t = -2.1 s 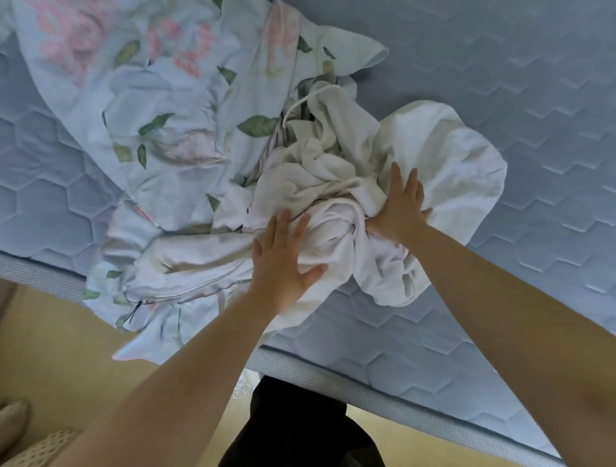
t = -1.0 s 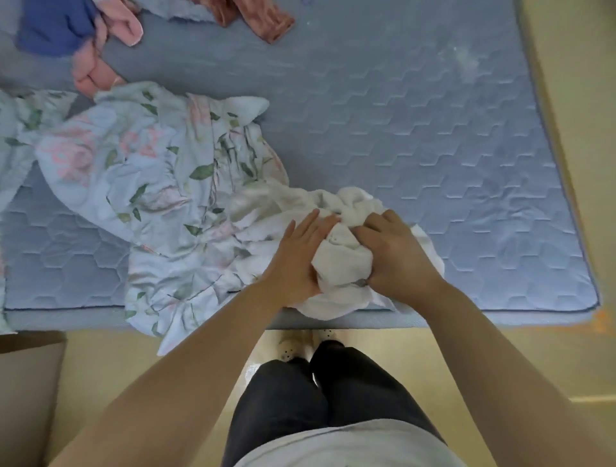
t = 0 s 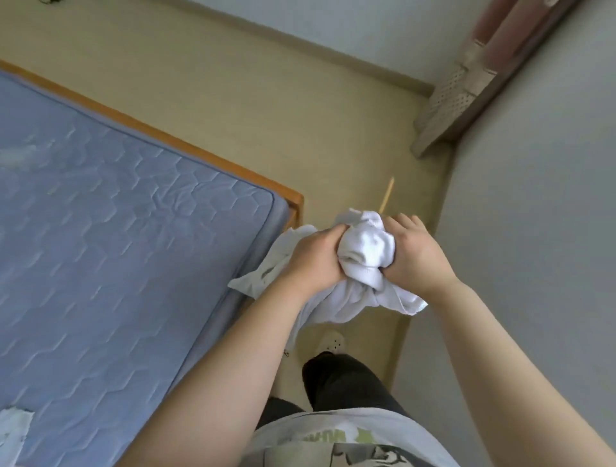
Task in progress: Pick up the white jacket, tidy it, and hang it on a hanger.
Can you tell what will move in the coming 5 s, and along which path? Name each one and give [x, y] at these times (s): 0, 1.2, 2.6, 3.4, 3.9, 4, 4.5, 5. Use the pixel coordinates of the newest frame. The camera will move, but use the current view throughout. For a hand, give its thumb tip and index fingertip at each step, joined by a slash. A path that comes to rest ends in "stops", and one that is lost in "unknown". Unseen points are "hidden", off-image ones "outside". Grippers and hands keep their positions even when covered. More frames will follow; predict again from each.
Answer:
white hooded jacket with red stripes: [354, 270] outside outside outside outside outside outside outside
left hand: [357, 257]/[349, 245] outside outside outside outside outside outside outside
right hand: [373, 251]/[375, 236] outside outside outside outside outside outside outside

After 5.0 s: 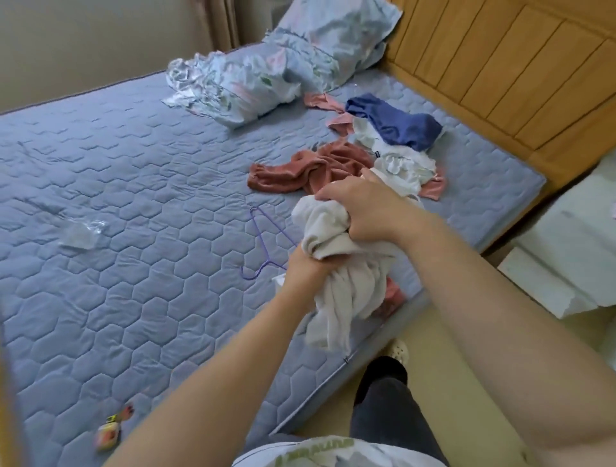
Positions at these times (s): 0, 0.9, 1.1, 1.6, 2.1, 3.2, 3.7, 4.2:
white hooded jacket with red stripes: [342, 265] [383, 225] [377, 230] [379, 236] [384, 235] [504, 143] [507, 103] [514, 112]
left hand: [347, 242]/[331, 242] [376, 232]/[363, 229] [375, 246]/[364, 245] [376, 241]/[350, 251] [390, 258]/[385, 256] [479, 73]/[487, 76] outside [486, 41]/[496, 43]
right hand: [347, 220]/[316, 198] [408, 223]/[398, 214] [396, 236]/[385, 218] [413, 242]/[409, 245] [378, 222]/[364, 226] [490, 65]/[499, 54] outside [586, 10]/[582, 9]

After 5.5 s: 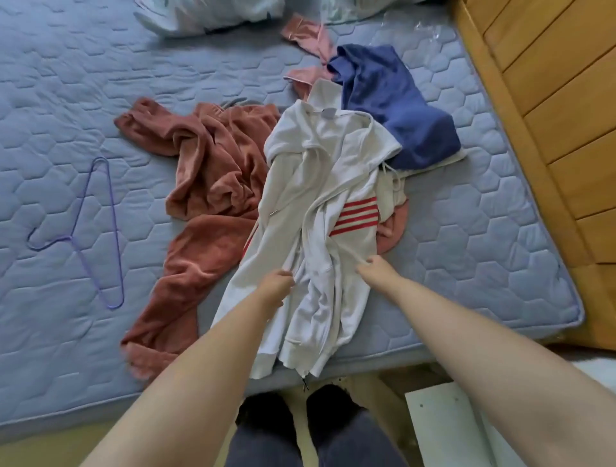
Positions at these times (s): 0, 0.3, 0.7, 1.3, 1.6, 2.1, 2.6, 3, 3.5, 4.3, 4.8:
white hooded jacket with red stripes: [313, 226] [314, 225] [315, 226] [319, 227] [316, 232] [325, 259] [319, 256] [316, 259] [294, 271] [305, 270] [310, 265]
left hand: [290, 283]/[297, 276] [312, 310]/[309, 304] [318, 316]/[317, 317] [323, 304]/[326, 311] [302, 331]/[306, 330] [317, 339]/[322, 343] [273, 357]/[280, 349] [236, 348]/[223, 330] [248, 363]/[244, 366] [246, 343]/[256, 331] [192, 378]/[200, 357]
right hand: [354, 266]/[361, 260] [350, 311]/[366, 309] [394, 297]/[395, 298] [341, 321]/[343, 331] [351, 326]/[344, 329] [381, 366]/[377, 368] [357, 358]/[362, 346] [265, 347]/[271, 343] [284, 324]/[280, 338] [312, 329]/[297, 333] [309, 373]/[306, 368]

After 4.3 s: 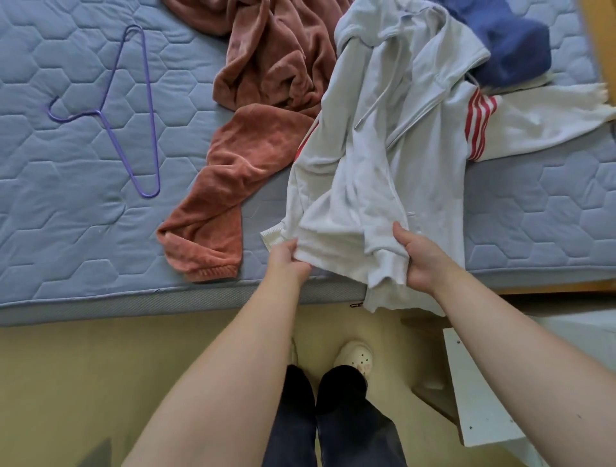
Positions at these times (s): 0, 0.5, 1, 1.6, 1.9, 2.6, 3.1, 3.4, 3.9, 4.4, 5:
white hooded jacket with red stripes: [390, 154] [384, 161] [388, 162] [387, 153] [376, 138] [379, 146] [372, 148] [374, 147] [374, 149] [363, 148] [365, 153]
left hand: [305, 238]/[312, 230] [237, 274]/[243, 255] [274, 252]/[276, 250] [275, 230]/[274, 239] [153, 99]/[158, 88] [288, 210]/[263, 189] [245, 230]/[238, 237] [265, 241]/[258, 238] [258, 231]/[262, 228] [235, 203]/[235, 201] [372, 181]/[372, 170]
right hand: [390, 222]/[370, 227] [368, 280]/[361, 278] [376, 265]/[388, 260] [306, 239]/[319, 221] [291, 202]/[307, 190] [353, 212]/[370, 202] [353, 219]/[354, 221] [340, 214]/[346, 217] [350, 213]/[343, 215] [340, 207]/[345, 214] [404, 116]/[408, 127]

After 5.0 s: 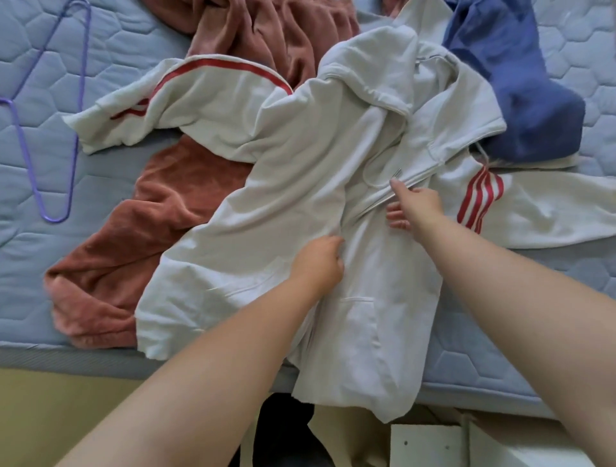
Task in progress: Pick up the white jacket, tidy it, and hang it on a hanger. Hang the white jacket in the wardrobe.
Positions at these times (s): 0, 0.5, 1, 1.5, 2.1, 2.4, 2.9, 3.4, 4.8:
white hooded jacket with red stripes: [337, 212] [330, 212] [341, 209] [341, 207] [341, 207] [341, 207] [341, 207] [346, 205] [340, 225]
purple wire hanger: [44, 108] [44, 108] [44, 108] [44, 108] [28, 99] [98, 89] [281, 98] [467, 167] outside
left hand: [334, 255]/[339, 237] [304, 223]/[306, 205] [314, 261]/[320, 250] [85, 215]/[91, 201] [30, 202]/[20, 199] outside [150, 210]/[139, 218] [350, 204]/[350, 205] unknown
right hand: [389, 183]/[391, 197] [407, 183]/[406, 187] [374, 182]/[370, 189] [240, 199]/[238, 200] [79, 180]/[111, 179] outside/[101, 140] [190, 130]/[234, 152] [436, 201]/[449, 202] unknown

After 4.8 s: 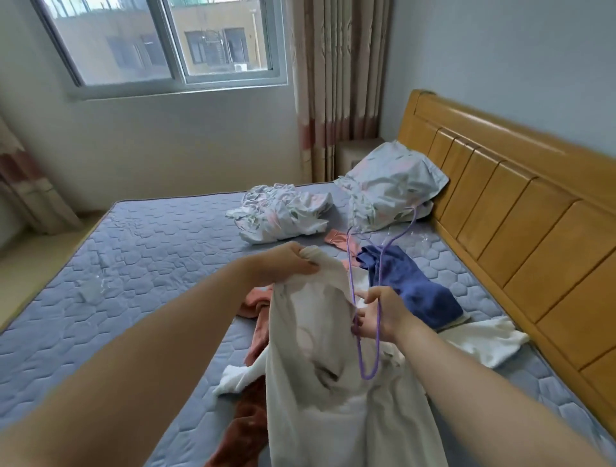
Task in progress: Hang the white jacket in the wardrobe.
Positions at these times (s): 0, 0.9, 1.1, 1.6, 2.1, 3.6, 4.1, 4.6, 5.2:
white hooded jacket with red stripes: [332, 371] [370, 317] [378, 308] [376, 290] [353, 296] [381, 258] [365, 312] [385, 341] [396, 356]
purple wire hanger: [371, 279] [416, 128] [422, 105] [457, 67] [432, 85] [436, 97] [522, 166] [534, 299] [471, 319]
left hand: [314, 269]/[315, 272] [319, 228]/[321, 200] [355, 210]/[355, 182] [357, 176]/[358, 186] [336, 158]/[341, 172] [358, 133]/[337, 137] [388, 157]/[391, 154] [401, 190]/[389, 180] [444, 245]/[461, 252]
right hand: [364, 308]/[345, 297] [394, 183]/[386, 164] [394, 163]/[388, 145] [412, 129]/[405, 109] [398, 146]/[388, 127] [427, 125]/[432, 110] [546, 243]/[485, 221] [591, 393]/[513, 354] [515, 391]/[471, 375]

